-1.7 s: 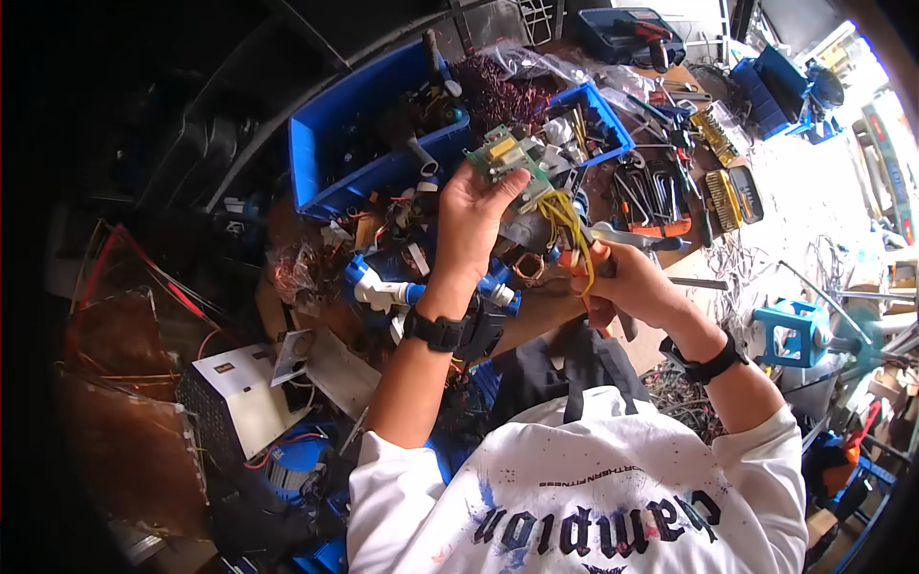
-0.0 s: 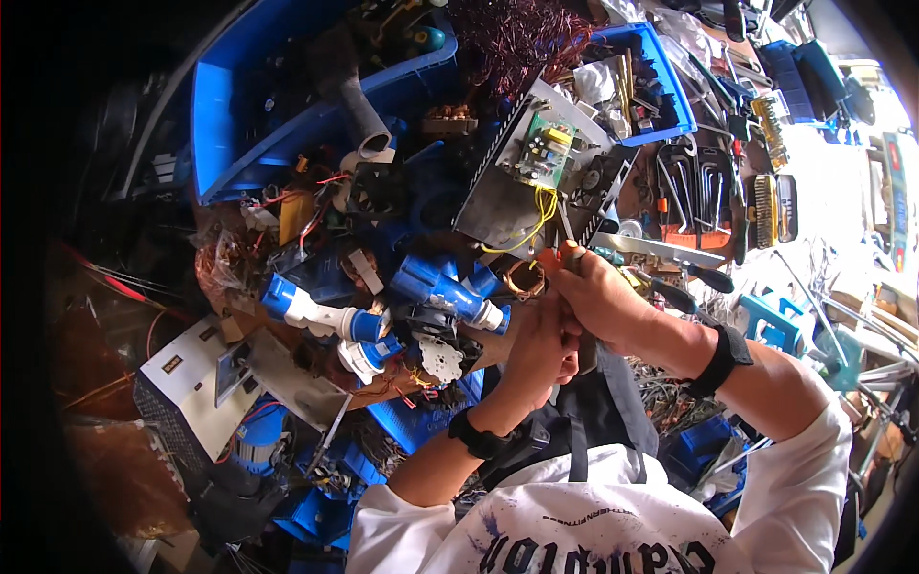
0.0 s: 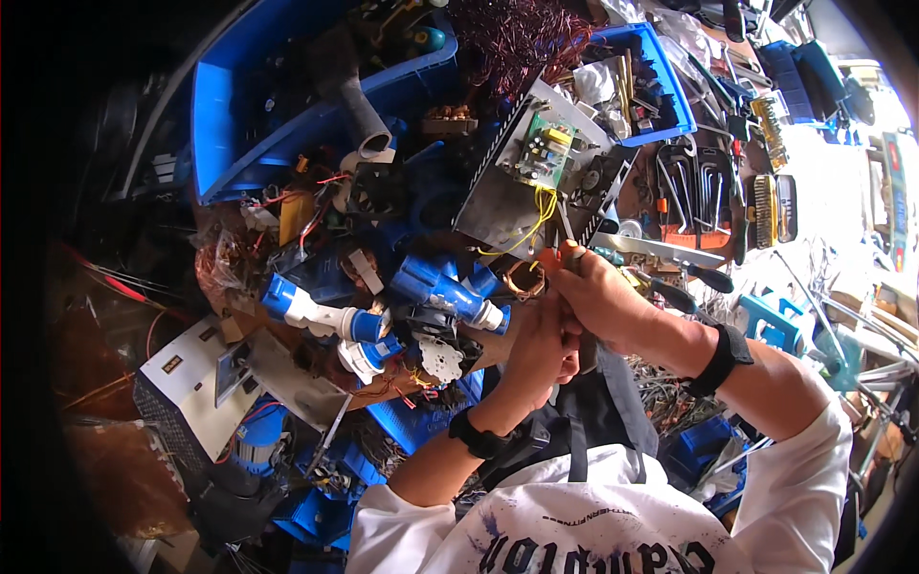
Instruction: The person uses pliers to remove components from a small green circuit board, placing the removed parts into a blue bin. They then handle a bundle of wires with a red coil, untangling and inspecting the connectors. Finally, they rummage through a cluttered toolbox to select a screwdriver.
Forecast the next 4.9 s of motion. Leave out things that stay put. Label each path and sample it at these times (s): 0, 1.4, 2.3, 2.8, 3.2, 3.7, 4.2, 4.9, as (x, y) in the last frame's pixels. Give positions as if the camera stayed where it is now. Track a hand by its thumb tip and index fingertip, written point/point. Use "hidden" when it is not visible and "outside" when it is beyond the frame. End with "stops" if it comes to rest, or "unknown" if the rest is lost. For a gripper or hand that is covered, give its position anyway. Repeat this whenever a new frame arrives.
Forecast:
green circuit board with yellow wires: (544, 152) (544, 152) (561, 152) (564, 149) (598, 148) hidden hidden hidden
orange-handled pliers: (561, 258) (624, 270) (634, 286) (664, 303) (706, 351) outside hidden hidden
left hand: (550, 289)/(567, 329) (531, 212)/(501, 203) (540, 152)/(527, 129) (546, 161)/(544, 133) (608, 179)/(597, 115) unknown
right hand: (548, 269)/(546, 277) (633, 305)/(605, 265) (638, 337)/(616, 318) (667, 357)/(643, 333) (707, 427)/(681, 352) outside unknown

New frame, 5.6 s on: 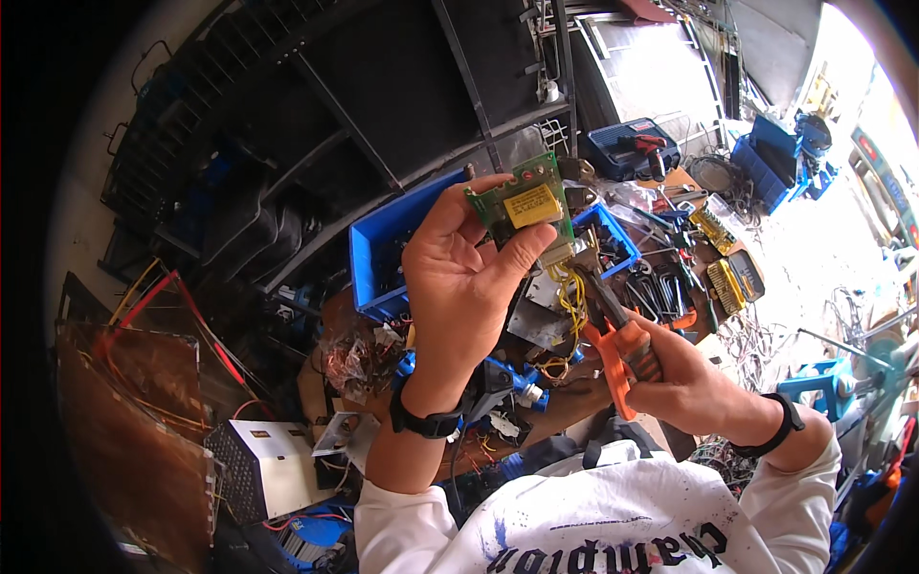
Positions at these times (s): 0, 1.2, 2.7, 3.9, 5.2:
green circuit board with yellow wires: (528, 207) (523, 197) (548, 212) (523, 214) (482, 209)
orange-handled pliers: (615, 337) (621, 332) (635, 318) (609, 306) (642, 303)
left hand: (551, 233)/(520, 185) (545, 218)/(515, 180) (570, 234)/(536, 190) (546, 233)/(511, 197) (506, 228)/(469, 191)
right hand: (627, 395)/(596, 311) (629, 374)/(604, 292) (611, 330)/(622, 304) (583, 325)/(585, 311) (615, 321)/(609, 319)

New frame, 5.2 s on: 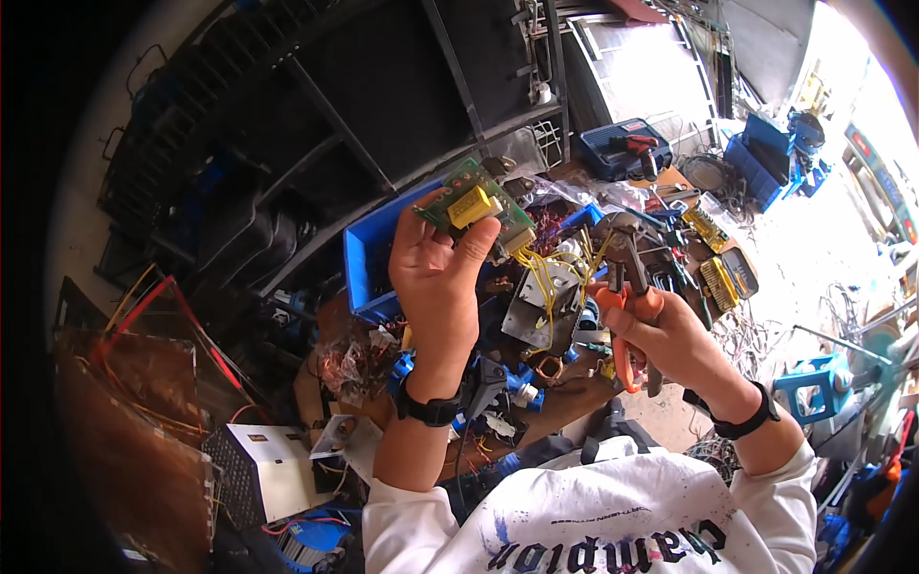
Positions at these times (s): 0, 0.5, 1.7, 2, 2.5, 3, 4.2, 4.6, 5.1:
green circuit board with yellow wires: (472, 208) (480, 261) (545, 327) stops
orange-handled pliers: (632, 298) (633, 303) (620, 328) (608, 326) (609, 337) (581, 299) (530, 337) (549, 366) (636, 331)
short yellow wire piece: (599, 255) (612, 269) (603, 297) (590, 292) (555, 300) (529, 252) hidden hidden hidden
left hand: (496, 227)/(459, 191) (490, 269)/(476, 253) (543, 320)/(537, 310) (578, 314)/(584, 308) (534, 303)/(528, 295) (561, 333)/(593, 354) (487, 337)/(518, 362) (525, 333)/(540, 322) (526, 343)/(521, 343)
right hand: (605, 317)/(599, 316) (617, 317)/(609, 309) (610, 336)/(607, 347) (598, 336)/(593, 343) (605, 347)/(602, 350) (570, 303)/(566, 315) (546, 408)/(509, 334) (555, 408)/(515, 326) (654, 387)/(634, 324)

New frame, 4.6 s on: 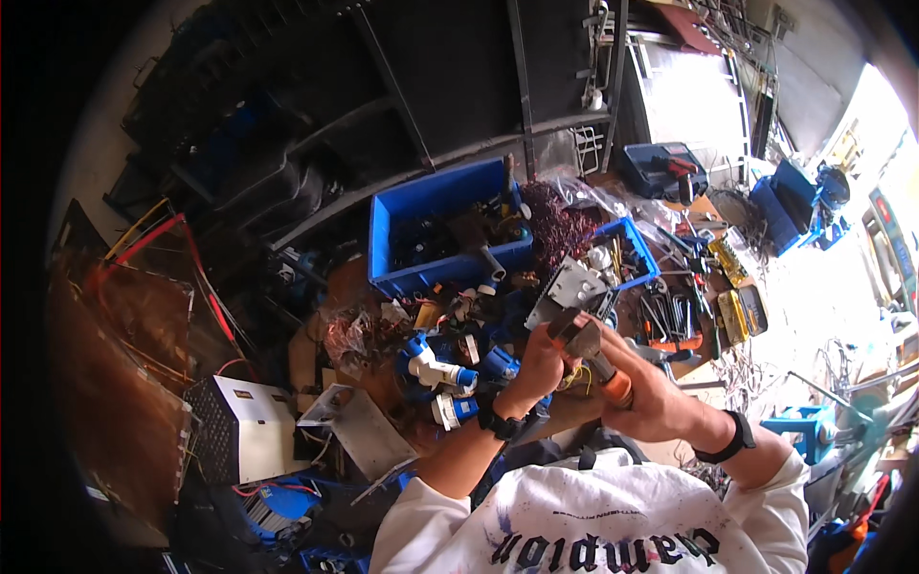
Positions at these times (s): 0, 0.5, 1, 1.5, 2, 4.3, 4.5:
green circuit board with yellow wires: (573, 332) (573, 332) (569, 334) (571, 332) (568, 337) (599, 269) (597, 267)
orange-handled pliers: (597, 366) (672, 345) (678, 370) (684, 375) (679, 374) (658, 351) (656, 352)
left hand: (572, 329)/(587, 321) (548, 340)/(543, 338) (572, 342)/(553, 326) (569, 343)/(562, 327) (567, 346)/(563, 332) (597, 289)/(593, 244) (597, 287)/(595, 241)
right hand: (600, 408)/(582, 320) (680, 401)/(671, 337) (687, 420)/(677, 361) (689, 422)/(681, 368) (684, 421)/(678, 365) (680, 405)/(653, 366) (673, 408)/(653, 366)

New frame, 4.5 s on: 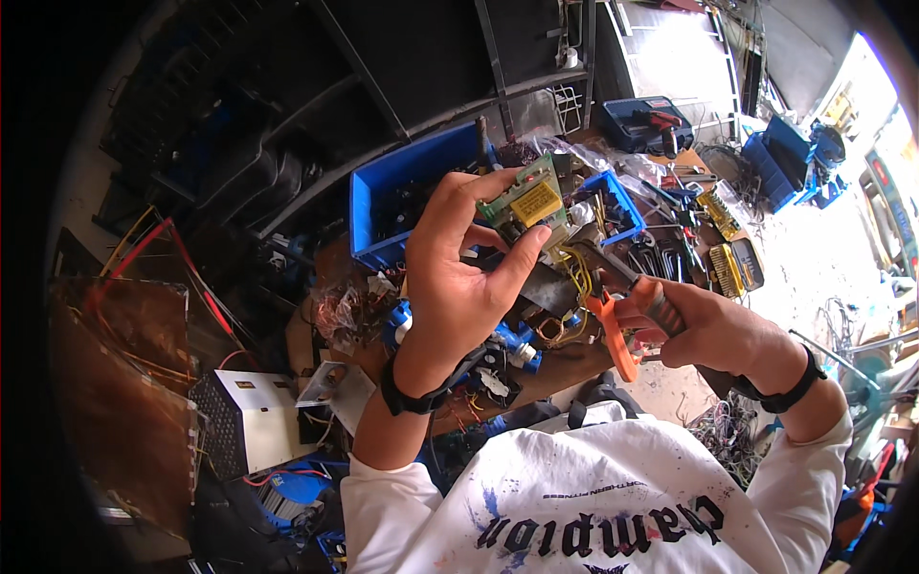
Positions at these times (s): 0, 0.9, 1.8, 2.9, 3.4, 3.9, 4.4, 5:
green circuit board with yellow wires: (531, 204) (551, 203) (549, 191) (571, 208) (565, 184) (523, 176) (519, 187) (569, 199)
orange-handled pliers: (622, 298) (618, 292) (627, 293) (633, 272) (612, 250) (587, 228) stops
left hand: (540, 228)/(527, 178) (554, 225)/(545, 177) (558, 217)/(540, 174) (564, 224)/(551, 180) (557, 198)/(547, 164) (528, 186)/(511, 164) (522, 197)/(507, 173) (548, 219)/(566, 207)
right hand: (644, 360)/(620, 315) (643, 350)/(612, 310) (647, 342)/(633, 314) (648, 316)/(627, 253) (597, 276)/(606, 261) (587, 241)/(594, 227) (580, 253)/(586, 238) (571, 245)/(579, 234)

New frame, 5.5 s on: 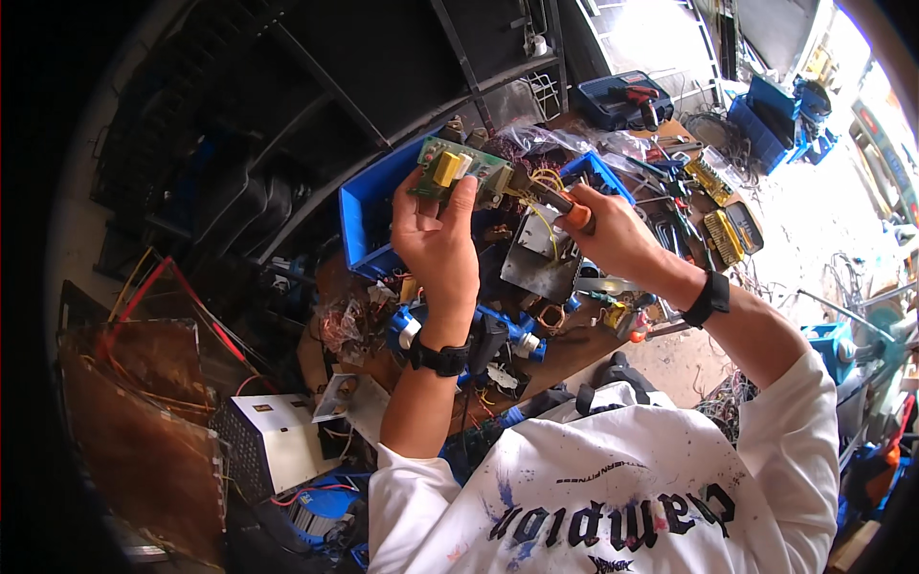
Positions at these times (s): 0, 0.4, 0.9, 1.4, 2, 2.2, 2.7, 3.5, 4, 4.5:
green circuit board with yellow wires: (458, 172) (417, 164) (458, 202) (526, 268) (530, 274) stops
orange-handled pliers: (572, 214) (581, 237) (591, 225) (626, 256) (643, 255) (631, 253) (607, 261) (551, 268) (537, 263) (646, 259)
short yellow wire piece: hidden (545, 165) (559, 203) (604, 225) (623, 226) (611, 222) (580, 228) (529, 232) hidden hidden
left hand: (469, 181)/(439, 164) (433, 177)/(400, 164) (467, 207)/(450, 197) (530, 270)/(515, 260) (529, 279)/(509, 260) (528, 271)/(513, 258) (572, 253)/(565, 263) (542, 303)/(573, 327) (505, 300)/(533, 332) (501, 316)/(495, 314)
right hand: (569, 224)/(570, 208) (569, 253)/(572, 237) (578, 240)/(594, 260) (613, 264)/(630, 284) (635, 266)/(640, 282) (624, 264)/(628, 276) (598, 279)/(608, 290) (539, 281)/(545, 292) (548, 287)/(534, 269) (661, 296)/(636, 242)

